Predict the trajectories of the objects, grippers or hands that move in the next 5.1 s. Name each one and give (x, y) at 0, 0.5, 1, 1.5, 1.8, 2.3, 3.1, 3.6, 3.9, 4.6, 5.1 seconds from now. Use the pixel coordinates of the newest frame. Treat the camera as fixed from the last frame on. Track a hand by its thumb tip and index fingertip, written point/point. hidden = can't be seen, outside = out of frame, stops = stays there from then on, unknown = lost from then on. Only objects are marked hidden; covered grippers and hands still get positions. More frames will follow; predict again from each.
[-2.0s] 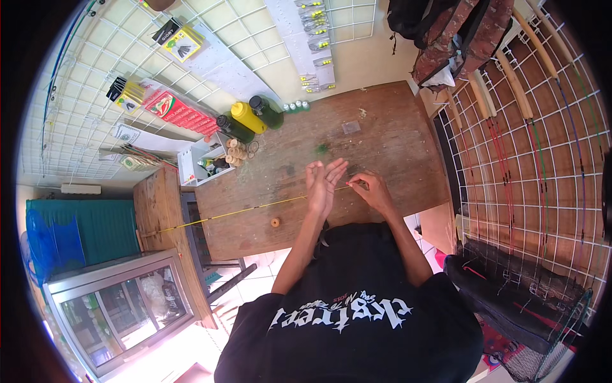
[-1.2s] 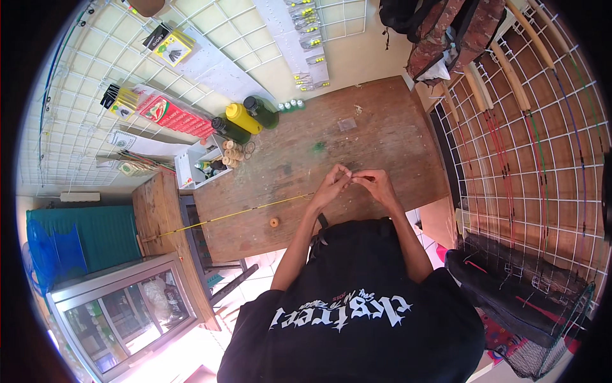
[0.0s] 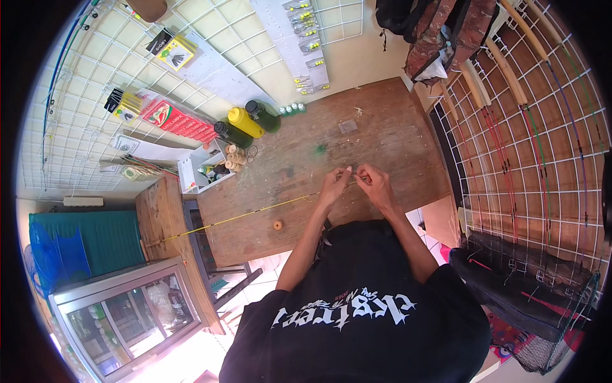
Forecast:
left hand: (349, 167)/(349, 173) (347, 163)/(344, 171) (339, 147)/(333, 154) (325, 136)/(324, 142) (359, 171)/(356, 167) (347, 161)/(345, 163) (357, 163)/(354, 164) (359, 160)/(357, 162) (350, 161)/(348, 165) (318, 179)/(316, 181) (313, 192)/(310, 192)
right hand: (358, 178)/(361, 172) (356, 177)/(357, 174) (360, 172)/(361, 171) (361, 171)/(362, 171) (364, 171)/(363, 170) (365, 173)/(364, 170) (377, 165)/(374, 159) (372, 175)/(368, 174) (375, 177)/(373, 178) (379, 174)/(378, 173) (373, 177)/(373, 175)

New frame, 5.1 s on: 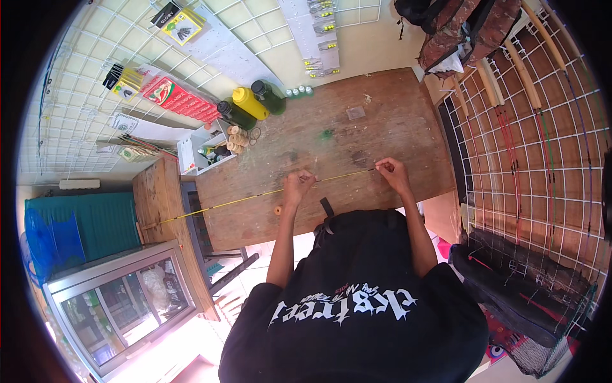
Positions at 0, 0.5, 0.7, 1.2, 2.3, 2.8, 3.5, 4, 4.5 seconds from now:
yellow fishing rod: (260, 194) (259, 196) (259, 196) (260, 195) (259, 195) (258, 196) (242, 197) (246, 193) (248, 192)
small pink fishing float: hidden hidden hidden (366, 160) (341, 159) (372, 152) hidden hidden (345, 160)
left hand: (316, 178)/(312, 178) (310, 180)/(307, 180) (309, 179)/(307, 180) (315, 176)/(311, 177) (307, 177)/(304, 176) (301, 180)/(296, 185) (271, 182)/(269, 185) (271, 186)/(269, 188) (268, 189)/(266, 191)
right hand: (377, 167)/(377, 164) (374, 168)/(373, 165) (375, 169)/(374, 165) (378, 168)/(378, 163) (361, 148)/(360, 145) (412, 135)/(412, 134) (347, 164)/(349, 163) (353, 151)/(355, 153) (370, 135)/(370, 135)

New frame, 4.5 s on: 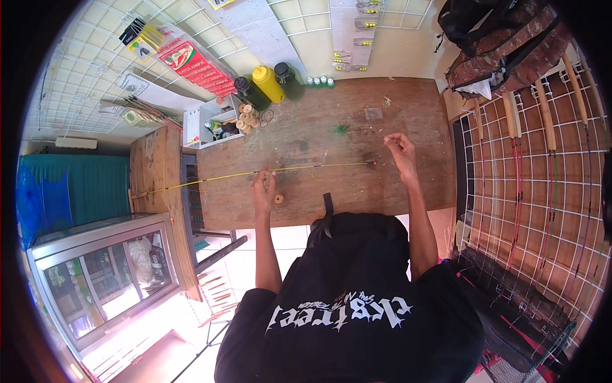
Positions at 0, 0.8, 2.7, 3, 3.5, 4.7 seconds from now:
yellow fishing rod: (251, 173) (256, 176) (260, 184) stops
small pink fishing float: (374, 163) (354, 186) stops
left hand: (273, 173)/(270, 175) (283, 178)/(280, 178) (323, 182)/(324, 175) (322, 180)/(323, 172) (323, 183)/(322, 178) (320, 177)/(315, 178)
right hand: (386, 138)/(386, 138) (335, 170)/(337, 168) (332, 184)/(334, 177) (332, 184)/(333, 176) (329, 184)/(332, 180) (334, 183)/(335, 175)

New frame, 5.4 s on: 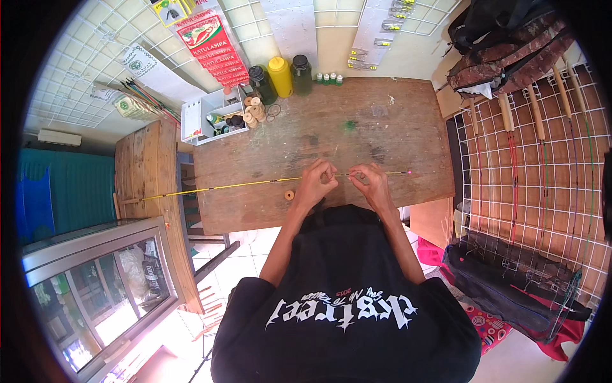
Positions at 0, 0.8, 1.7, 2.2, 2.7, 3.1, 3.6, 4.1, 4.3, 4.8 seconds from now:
left hand: (333, 179)/(326, 177) (333, 180)/(326, 177) (331, 178)/(325, 174) (332, 176)/(324, 174) (332, 176)/(324, 174) (333, 179)/(328, 173) (335, 175)/(334, 168) (345, 182)/(346, 167) (348, 181)/(347, 170) (351, 179)/(350, 171)

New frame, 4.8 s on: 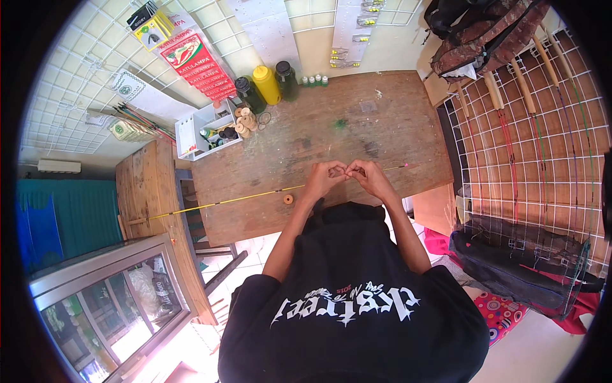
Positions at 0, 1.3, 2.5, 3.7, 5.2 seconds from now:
left hand: (346, 177)/(345, 170) (355, 176)/(354, 167) (356, 175)/(354, 171) (354, 172)/(352, 167) (359, 173)/(355, 166)
right hand: (349, 174)/(348, 171) (362, 173)/(360, 163) (363, 172)/(363, 166) (366, 173)/(367, 167) (361, 167)/(360, 167)

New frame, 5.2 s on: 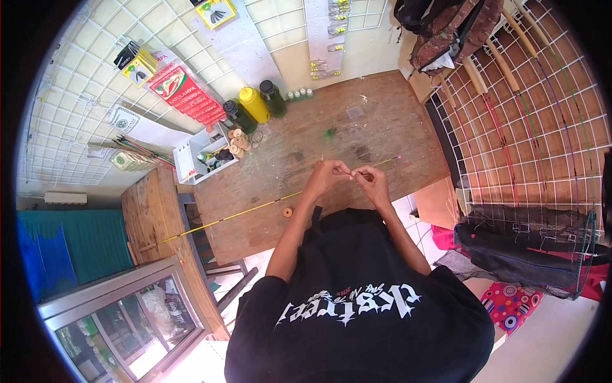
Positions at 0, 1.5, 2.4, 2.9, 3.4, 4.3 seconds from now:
right hand: (355, 173)/(354, 173) (347, 176)/(351, 168) (345, 174)/(344, 172) (344, 175)/(344, 174) (336, 180)/(342, 178) (346, 173)/(346, 175)

